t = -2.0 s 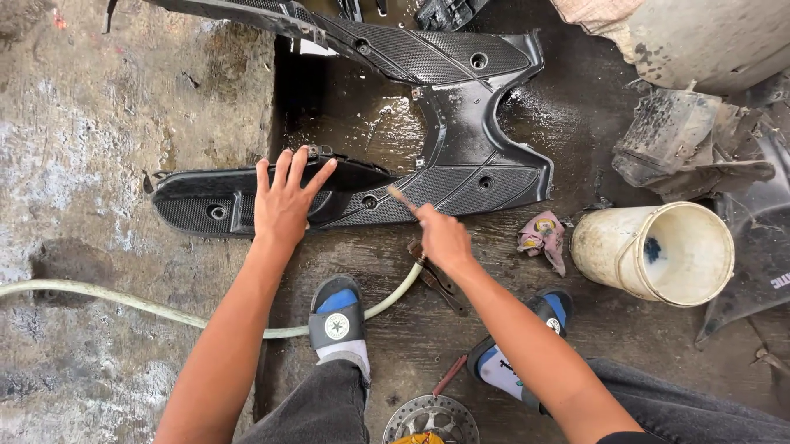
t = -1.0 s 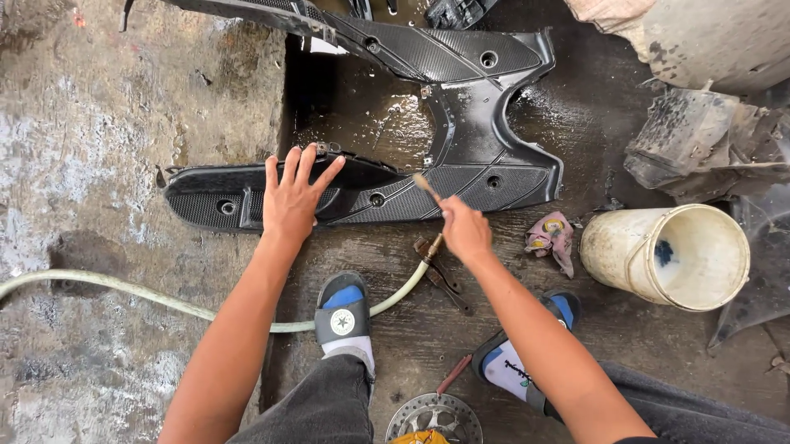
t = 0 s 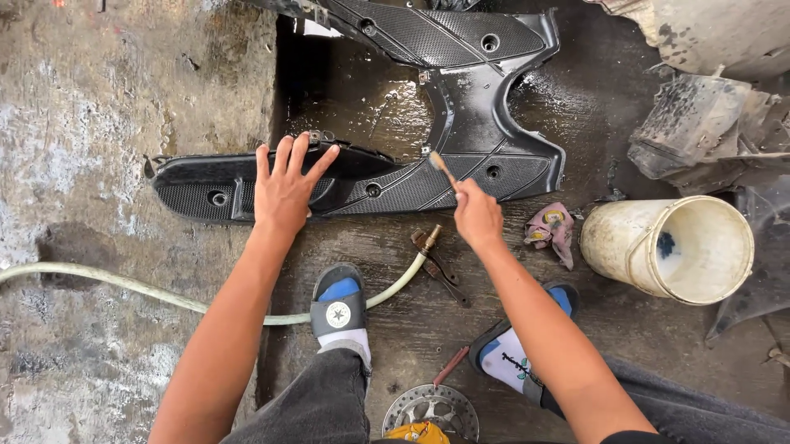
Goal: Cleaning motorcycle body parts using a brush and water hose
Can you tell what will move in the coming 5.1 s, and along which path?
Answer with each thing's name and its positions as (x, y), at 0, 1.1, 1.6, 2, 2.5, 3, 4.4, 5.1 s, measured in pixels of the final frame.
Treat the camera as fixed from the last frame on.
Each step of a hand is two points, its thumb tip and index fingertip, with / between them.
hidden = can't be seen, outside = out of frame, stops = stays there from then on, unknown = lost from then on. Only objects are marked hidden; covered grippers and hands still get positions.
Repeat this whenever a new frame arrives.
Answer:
orange toothbrush: (449, 176) (432, 193) (462, 178) (469, 175) (457, 189) (460, 187) (499, 176) (508, 166)
right hand: (458, 196)/(450, 189) (445, 208)/(437, 207) (469, 197)/(464, 193) (479, 199)/(476, 193) (467, 210)/(461, 206) (472, 207)/(467, 200) (504, 197)/(500, 192) (517, 188)/(512, 185)

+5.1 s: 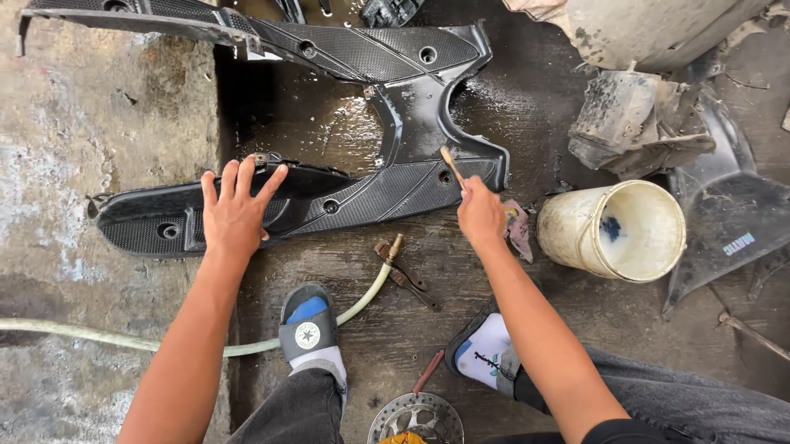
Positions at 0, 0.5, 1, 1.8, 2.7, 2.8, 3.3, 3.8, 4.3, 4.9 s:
orange toothbrush: (457, 173) (438, 188) (433, 189) (387, 202) (339, 216) (327, 220) (339, 223) (334, 240) (329, 248) (459, 148)
left hand: (262, 236)/(280, 167) (261, 239)/(280, 170) (262, 239)/(281, 169) (260, 240)/(278, 172) (254, 235)/(276, 172) (255, 233)/(278, 172) (253, 230)/(275, 173) (255, 234)/(277, 171) (259, 231)/(283, 173) (228, 233)/(238, 174)
right hand: (468, 193)/(463, 191) (447, 210)/(444, 205) (441, 210)/(437, 206) (396, 220)/(393, 215) (355, 229)/(351, 223) (343, 232)/(337, 227) (355, 241)/(351, 233) (348, 257)/(344, 254) (346, 263)/(343, 260) (485, 153)/(494, 149)

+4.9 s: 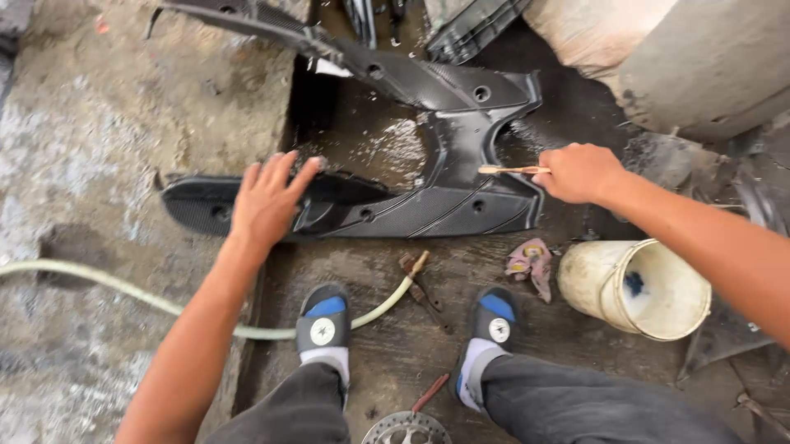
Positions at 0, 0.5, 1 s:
orange toothbrush: (518, 170) (579, 152) (597, 140)
black plastic scooter footboard panel: (464, 150) (493, 134) (512, 127)
left hand: (293, 213)/(314, 161) (277, 175)/(271, 172) (326, 174)/(323, 166)
right hand: (544, 179)/(553, 177) (559, 202)/(574, 193) (598, 188)/(597, 179)

